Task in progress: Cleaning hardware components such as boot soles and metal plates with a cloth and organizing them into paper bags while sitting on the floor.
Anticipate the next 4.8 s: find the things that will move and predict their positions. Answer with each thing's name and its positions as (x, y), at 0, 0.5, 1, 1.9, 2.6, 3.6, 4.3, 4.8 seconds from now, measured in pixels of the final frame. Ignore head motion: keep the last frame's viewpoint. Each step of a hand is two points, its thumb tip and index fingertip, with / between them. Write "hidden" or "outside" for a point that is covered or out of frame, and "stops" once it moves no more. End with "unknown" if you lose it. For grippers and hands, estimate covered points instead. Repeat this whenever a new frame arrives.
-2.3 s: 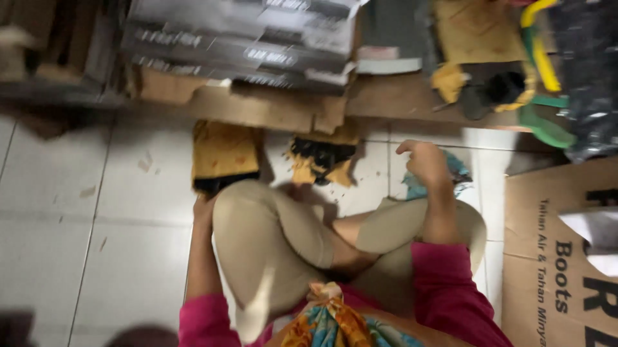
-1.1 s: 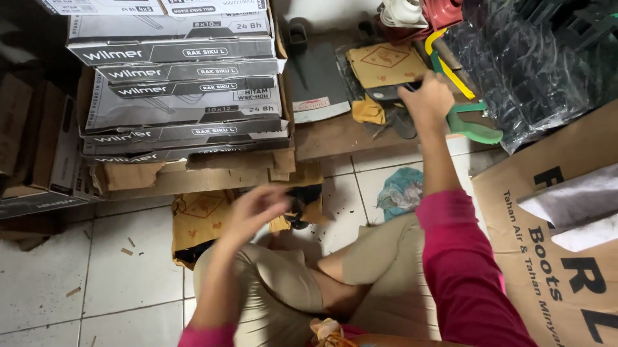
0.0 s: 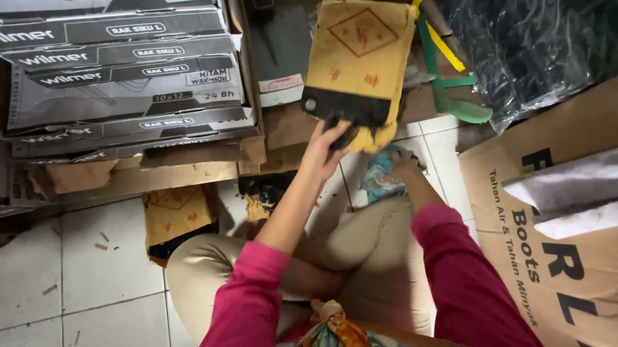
hoe head in yellow paper sleeve: (355, 72) (314, 147) (315, 162) (313, 156) (318, 149) (66, 267) (155, 222) (159, 219)
teal cloth: (384, 175) (395, 169) (332, 142) (339, 156) (373, 167) (365, 177) (362, 178) (367, 173)
left hand: (351, 122)/(337, 111) (308, 204)/(297, 183) (311, 205)/(298, 187) (310, 213)/(297, 187) (311, 215)/(298, 186) outside/(77, 324) (144, 252)/(147, 247) (148, 242)/(153, 246)
right hand: (380, 182)/(392, 154) (411, 154)/(423, 132) (294, 144)/(290, 125) (360, 170)/(358, 151) (382, 173)/(377, 156) (371, 173)/(370, 162) stops

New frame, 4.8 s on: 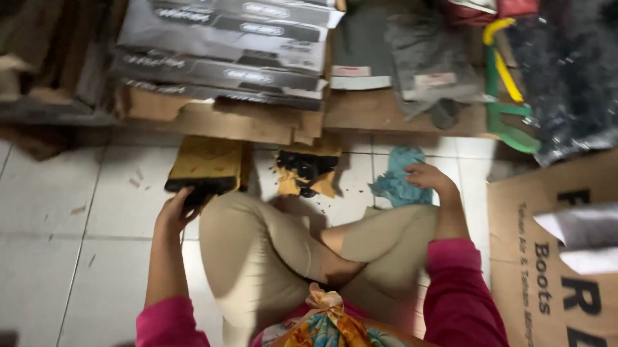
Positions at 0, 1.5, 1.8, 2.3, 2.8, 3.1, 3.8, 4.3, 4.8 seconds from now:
bare grey hoe head: (360, 46) (360, 46) (359, 39) (363, 33) (394, 64) (406, 100) (408, 103) (387, 152) (360, 172)
left hand: (194, 185)/(192, 192) (346, 162)/(352, 143) (345, 151)/(352, 134) (350, 75)/(342, 86) (366, 108)/(366, 107) (391, 159)/(396, 150) (409, 34)/(402, 37) (367, 151)/(352, 133) (343, 176)/(326, 172)
right hand: (405, 178)/(406, 170) (383, 73)/(395, 67) (381, 71)/(393, 69) (394, 50)/(398, 49) (436, 80)/(442, 79) (449, 122)/(455, 118) (440, 141)/(445, 139) (418, 154)/(421, 148) (396, 185)/(408, 176)

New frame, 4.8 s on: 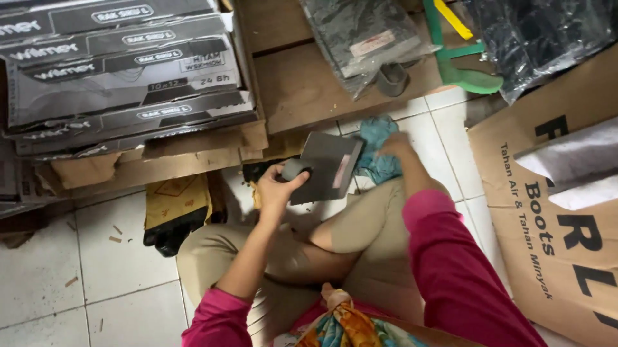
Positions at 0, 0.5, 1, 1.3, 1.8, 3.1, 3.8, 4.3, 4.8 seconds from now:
teal cloth: (379, 149) (321, 153) (329, 155) (338, 162) (336, 167) outside outside (285, 62) (295, 36)
bare grey hoe head: (324, 168) (325, 181) (326, 179) (317, 168) (311, 169) (315, 167) (311, 166) (317, 171) (318, 170)
right hand: (378, 157)/(388, 143) (325, 161)/(312, 142) (329, 165)/(320, 142) (335, 179)/(329, 157) (332, 175)/(327, 154) outside (271, 15)/outside (296, 43)/(283, 33) (262, 35)/(255, 9)

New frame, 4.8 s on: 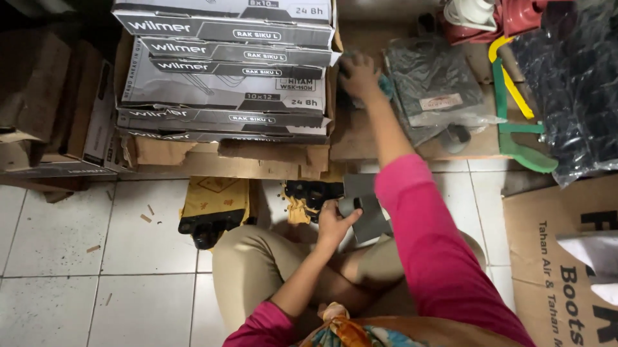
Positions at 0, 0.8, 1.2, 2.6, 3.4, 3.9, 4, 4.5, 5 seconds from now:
teal cloth: (372, 82) (375, 153) (372, 151) (421, 196) (421, 196) (421, 196) (421, 196) (414, 194) (424, 156)
hoe head in clear plastic bag: (435, 85) (435, 85) (435, 85) (457, 95) (508, 114) stops
red plastic drain fitting: hidden hidden hidden hidden (511, 62) (515, 56) (529, 52) (517, 68) (517, 68)
right hand: (342, 74)/(344, 52) (361, 168)/(356, 156) (379, 153)/(369, 144) (447, 138)/(474, 131) (449, 129)/(459, 110) (443, 81)/(442, 68) (459, 87)/(466, 63) (408, 206)/(409, 186) (439, 126)/(435, 106)

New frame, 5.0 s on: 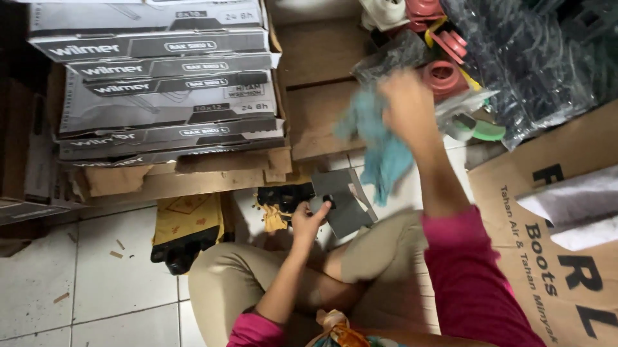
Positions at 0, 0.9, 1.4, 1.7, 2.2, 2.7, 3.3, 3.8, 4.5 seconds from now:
teal cloth: (377, 140) (332, 89) (385, 177) (391, 199) (398, 204) stops
bare grey hoe head: (342, 201) (345, 203) (347, 209) (348, 209) (343, 213) (375, 127) (331, 109) stops
left hand: (328, 203)/(317, 211) (332, 203)/(322, 211) (333, 204)/(323, 215) (337, 211)/(325, 216) (324, 239)/(301, 236) (337, 166)/(333, 165) (336, 146)/(327, 146) (334, 157)/(339, 162) (337, 156)/(335, 163)
right hand: (388, 110)/(380, 91) (331, 105)/(333, 83) (397, 183)/(393, 170) (378, 176)/(376, 167) (374, 183)/(378, 174) (376, 182)/(380, 177) (372, 182)/(373, 174) (378, 141)/(386, 135) (367, 143)/(371, 126)

